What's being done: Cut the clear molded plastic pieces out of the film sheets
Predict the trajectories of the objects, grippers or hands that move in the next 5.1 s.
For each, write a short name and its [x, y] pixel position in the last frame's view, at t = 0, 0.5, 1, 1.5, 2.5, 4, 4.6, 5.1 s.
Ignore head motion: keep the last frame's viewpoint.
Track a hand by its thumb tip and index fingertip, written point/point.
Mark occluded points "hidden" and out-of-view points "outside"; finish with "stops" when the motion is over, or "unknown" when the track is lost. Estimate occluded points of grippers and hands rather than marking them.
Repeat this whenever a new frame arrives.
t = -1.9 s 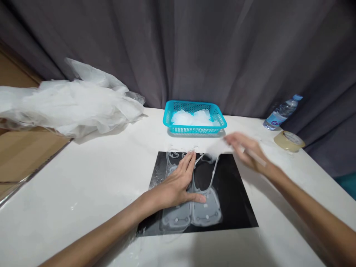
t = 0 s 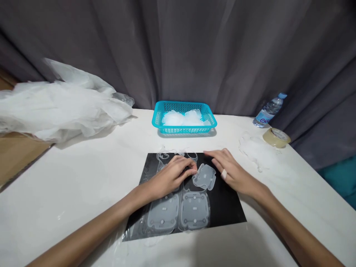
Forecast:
white-handled craft tool: [224, 174] [212, 181] [212, 181] [212, 177] [225, 171] [228, 166] [224, 170] [224, 168]
clear molded plastic piece: [204, 177] [205, 183] [207, 185] [207, 182] [210, 171] [213, 167] [211, 164] [211, 161]
left hand: [196, 171]/[196, 174] [197, 177]/[200, 176] [198, 180]/[198, 182] [192, 172]/[197, 169] [199, 177]/[199, 179] [201, 176]/[202, 184] [202, 180]/[201, 186] [205, 181]/[192, 171]
right hand: [215, 162]/[204, 153] [203, 170]/[202, 174] [203, 173]/[204, 177] [204, 168]/[204, 172] [208, 173]/[211, 174] [208, 167]/[212, 168] [206, 174]/[208, 164] [206, 167]/[206, 158]

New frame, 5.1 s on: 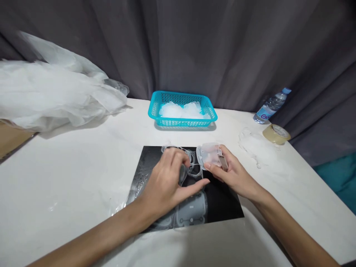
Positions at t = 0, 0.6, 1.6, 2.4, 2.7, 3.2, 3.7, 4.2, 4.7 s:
white-handled craft tool: [224, 163] [218, 168] [227, 168] [234, 163] [239, 168] [251, 179] [251, 179] [242, 173] [241, 200]
clear molded plastic piece: [210, 156] [209, 158] [214, 156] [213, 167] [206, 178] [207, 178] [210, 187] [203, 178] [201, 173]
left hand: [203, 176]/[190, 166] [196, 174]/[199, 173] [199, 170]/[197, 169] [202, 176]/[213, 173] [202, 170]/[206, 171] [207, 170]/[204, 173] [208, 171]/[208, 173] [201, 164]/[199, 166] [197, 173]/[200, 173]
right hand: [205, 162]/[205, 153] [204, 167]/[206, 157] [211, 165]/[209, 157] [211, 167]/[200, 154] [223, 158]/[211, 155] [216, 169]/[215, 173] [218, 170]/[212, 177] [210, 170]/[209, 174] [216, 173]/[213, 169]

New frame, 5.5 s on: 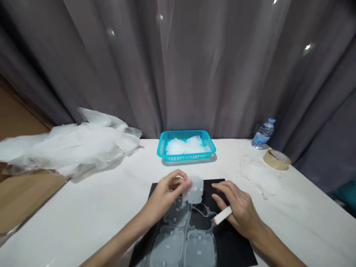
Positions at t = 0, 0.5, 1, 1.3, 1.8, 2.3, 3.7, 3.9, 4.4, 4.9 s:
white-handled craft tool: [223, 215] [219, 215] [209, 216] [212, 196] [227, 200] [235, 209] [219, 237] [217, 246] [229, 168] [227, 180]
clear molded plastic piece: [178, 211] [178, 211] [180, 214] [185, 209] [186, 210] [188, 208] [188, 208] [189, 209] [206, 170] [198, 184]
clear molded plastic piece: [200, 250] [200, 250] [202, 259] [216, 236] [214, 236] stops
clear molded plastic piece: [168, 248] [168, 248] [169, 253] [187, 247] stops
clear plastic film sheet: [187, 226] [187, 226] [188, 235] [198, 221] [200, 220] [202, 221] [202, 221] [202, 221] [200, 212] [195, 216]
left hand: [192, 177]/[187, 183] [177, 160]/[175, 162] [176, 205]/[175, 197] [178, 211]/[173, 204] [191, 238]/[192, 201] [187, 232]/[192, 202] [189, 239]/[192, 201] [188, 238]/[190, 195] [189, 236]/[181, 184] [188, 222]/[187, 188]
right hand: [216, 194]/[212, 187] [216, 193]/[210, 195] [211, 205]/[208, 210] [212, 187]/[210, 190] [226, 192]/[216, 185] [229, 208]/[207, 203] [199, 234]/[192, 236] [197, 233]/[187, 230] [212, 168]/[206, 167] [208, 179]/[204, 174]

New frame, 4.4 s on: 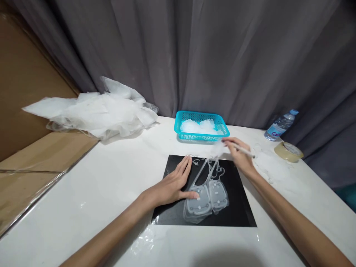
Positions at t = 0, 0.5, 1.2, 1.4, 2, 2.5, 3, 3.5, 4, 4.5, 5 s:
white-handled craft tool: [241, 149] [239, 158] [250, 157] [253, 160] [233, 180] [237, 192] [239, 191] [241, 187] [245, 181] [253, 192] [245, 193]
clear molded plastic piece: [217, 150] [210, 160] [217, 160] [220, 166] [217, 181] [217, 183] [224, 186] [227, 191] [232, 188] [230, 182] [223, 180]
clear plastic film sheet: [207, 183] [203, 186] [207, 185] [208, 185] [209, 190] [211, 189] [212, 187] [214, 188] [215, 181] stops
left hand: [198, 198]/[194, 158] [199, 187]/[198, 162] [210, 166]/[208, 171] [210, 166]/[209, 170] [212, 172]/[212, 175] [214, 175]/[218, 176] [216, 181]/[219, 182] [213, 181]/[219, 182] [205, 168]/[209, 166] [218, 186]/[225, 186] [217, 178]/[219, 180]
right hand: [225, 147]/[218, 146] [222, 155]/[217, 152] [232, 153]/[225, 151] [243, 149]/[229, 160] [218, 173]/[215, 172] [222, 175]/[222, 177] [223, 179]/[223, 182] [222, 174]/[224, 183] [228, 171]/[230, 179] [229, 183]/[229, 180] [227, 179]/[225, 174]

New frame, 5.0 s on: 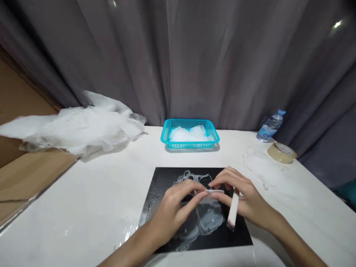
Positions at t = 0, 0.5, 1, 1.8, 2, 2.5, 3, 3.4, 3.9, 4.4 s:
white-handled craft tool: [234, 209] [220, 192] [234, 189] [232, 211] [230, 213] [230, 221] [241, 181] [248, 155] [251, 174] [236, 183]
clear molded plastic piece: [211, 194] [180, 132] hidden hidden hidden hidden hidden hidden hidden hidden
clear molded plastic piece: [209, 217] [209, 217] [209, 213] [203, 199] [202, 199] [202, 199] [203, 199] [220, 154] [214, 178] [200, 198]
clear molded plastic piece: [186, 227] [186, 227] [184, 224] [176, 191] [172, 190] stops
clear plastic film sheet: [194, 200] [194, 200] [194, 200] [189, 183] [189, 182] [189, 182] [189, 182] [190, 183] [181, 182] [181, 182]
left hand: [203, 193]/[206, 195] [185, 124]/[183, 126] [188, 215]/[190, 195] [201, 214]/[202, 202] [202, 211]/[203, 203] [201, 214]/[205, 201] [200, 212]/[204, 189] [201, 211]/[195, 175] [196, 192]/[195, 174] [207, 198]/[200, 198]
right hand: [214, 193]/[211, 188] [213, 177]/[211, 176] [220, 182]/[215, 193] [210, 213]/[211, 214] [209, 217]/[210, 219] [210, 219]/[208, 222] [213, 220]/[202, 215] [235, 153]/[226, 150] [229, 168]/[222, 166] [217, 183]/[210, 186]

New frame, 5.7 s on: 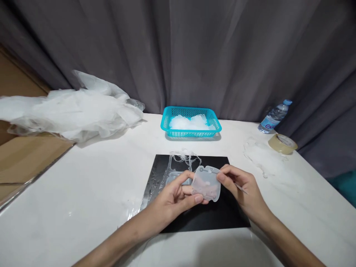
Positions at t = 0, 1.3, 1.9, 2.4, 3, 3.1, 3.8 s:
white-handled craft tool: [240, 188] [231, 196] [201, 200] [202, 218] [197, 226] [195, 226] [226, 161]
clear molded plastic piece: [206, 183] [178, 116] hidden hidden hidden hidden hidden
clear molded plastic piece: [174, 181] [174, 181] [171, 190] [174, 187] [174, 187] [175, 185] [190, 159]
clear plastic film sheet: [181, 169] [181, 169] [178, 175] [181, 173] [181, 173] [181, 173] [179, 180]
left hand: [204, 197]/[205, 188] [178, 132]/[175, 131] [172, 203]/[179, 179] [173, 203]/[180, 174] [173, 202]/[177, 166] [173, 203]/[175, 164] [171, 201]/[171, 164]
right hand: [217, 175]/[219, 184] [222, 172]/[212, 175] [179, 203]/[179, 205] [180, 208]/[175, 209] [182, 205]/[172, 200] [181, 206]/[171, 197] [203, 156]/[198, 157]

